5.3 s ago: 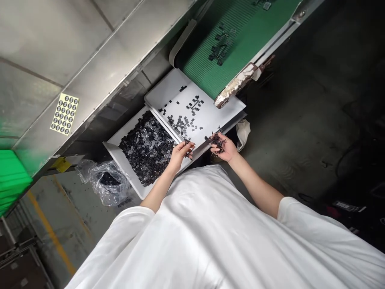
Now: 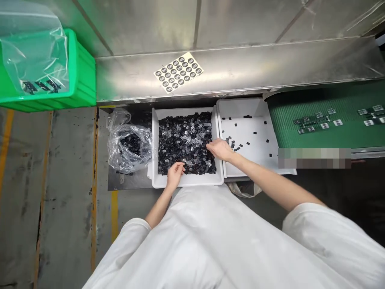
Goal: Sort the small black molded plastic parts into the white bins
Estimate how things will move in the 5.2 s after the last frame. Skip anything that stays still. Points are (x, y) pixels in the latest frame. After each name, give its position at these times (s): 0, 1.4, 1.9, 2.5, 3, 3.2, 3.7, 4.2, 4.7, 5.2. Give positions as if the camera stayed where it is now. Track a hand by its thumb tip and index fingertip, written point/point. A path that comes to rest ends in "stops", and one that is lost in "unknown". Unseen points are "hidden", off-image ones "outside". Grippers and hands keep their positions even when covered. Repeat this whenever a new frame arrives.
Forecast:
black plastic sprue with molded parts: (317, 122) (317, 122) (317, 122) (329, 110) outside (380, 99) (297, 110) (217, 135) (191, 150) (193, 152)
black plastic sprue with molded parts: (372, 116) (372, 116) (372, 116) (372, 116) (384, 106) (376, 100) (293, 110) (216, 134) (192, 149) (194, 151)
black plastic sprue with molded parts: outside outside outside outside outside outside (300, 112) (218, 134) (193, 148) (195, 148)
left hand: (184, 164)/(185, 165) (199, 149)/(195, 155) (284, 134)/(278, 118) (326, 117)/(324, 101) (377, 116)/(382, 97) (370, 109)/(375, 95) (295, 115)/(287, 107) unknown
right hand: (210, 148)/(210, 152) (239, 166)/(236, 167) (260, 190)/(258, 187) outside outside outside (301, 112)/(299, 113) (220, 137)/(216, 135) (198, 145)/(197, 146) (197, 148)/(199, 149)

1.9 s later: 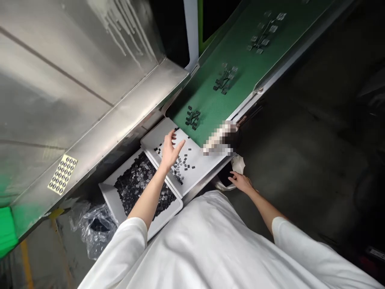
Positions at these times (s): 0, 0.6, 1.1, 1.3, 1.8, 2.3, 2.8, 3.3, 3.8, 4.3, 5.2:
black plastic sprue with molded parts: (192, 117) (196, 104) (222, 77) (215, 77) (170, 124) (132, 181) (133, 200) (134, 201) (140, 197) (146, 195) hidden
black plastic sprue with molded parts: (226, 78) (226, 78) (226, 74) (217, 76) (171, 124) (131, 182) (131, 202) (133, 203) (139, 198) (145, 197) hidden
black plastic sprue with molded parts: (266, 34) (266, 34) (249, 48) (235, 63) (176, 122) (138, 176) (138, 194) (138, 193) (144, 190) (150, 190) hidden
left hand: (183, 140)/(174, 131) (201, 106)/(192, 98) (229, 83)/(219, 72) (220, 83)/(214, 74) (175, 125)/(170, 122) unknown
right hand: (231, 177)/(230, 175) (278, 42)/(275, 41) (252, 42)/(252, 38) (236, 57)/(236, 54) (176, 122)/(176, 122) (135, 181)/(137, 178) (135, 192)/(139, 192) (130, 199)/(140, 194) (137, 196)/(146, 196) (150, 190)/(154, 191) (161, 179)/(166, 177)

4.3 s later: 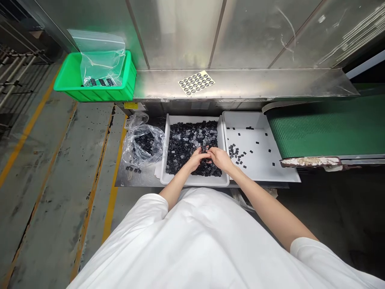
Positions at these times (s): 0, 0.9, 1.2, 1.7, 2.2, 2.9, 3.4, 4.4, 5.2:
left hand: (210, 154)/(209, 148) (197, 165)/(197, 160) (197, 169)/(200, 167) (200, 170)/(203, 167) (210, 159)/(208, 155) (211, 160)/(208, 160) (204, 162)/(203, 162) (264, 188)/(254, 190) outside
right hand: (208, 152)/(208, 156) (217, 152)/(219, 154) (218, 152)/(220, 155) (217, 154)/(219, 157) (214, 155)/(215, 157) (216, 157)/(215, 159) (234, 163)/(233, 165) (299, 223)/(298, 226) unknown

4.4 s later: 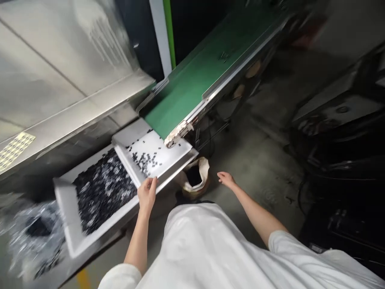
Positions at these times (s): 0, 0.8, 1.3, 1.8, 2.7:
black plastic sprue with molded parts: (226, 55) (226, 55) (222, 52) (239, 23) (235, 30)
black plastic sprue with molded parts: hidden (251, 23) (251, 23) (250, 24) (241, 27)
left hand: (156, 176)/(158, 181) (212, 65)/(199, 57) (227, 59)/(217, 44) (245, 30)/(236, 15) (235, 20)/(231, 20)

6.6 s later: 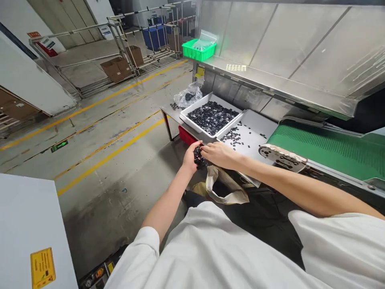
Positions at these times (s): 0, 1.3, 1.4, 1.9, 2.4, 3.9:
left hand: (200, 142)/(203, 141) (170, 122)/(171, 125) (171, 119)/(171, 123) (177, 114)/(177, 117) (186, 120)/(186, 122) (184, 118)/(183, 120)
right hand: (206, 155)/(206, 156) (231, 124)/(233, 126) (230, 121)/(231, 125) (218, 123)/(215, 127) (211, 129)/(211, 134) (232, 150)/(228, 153)

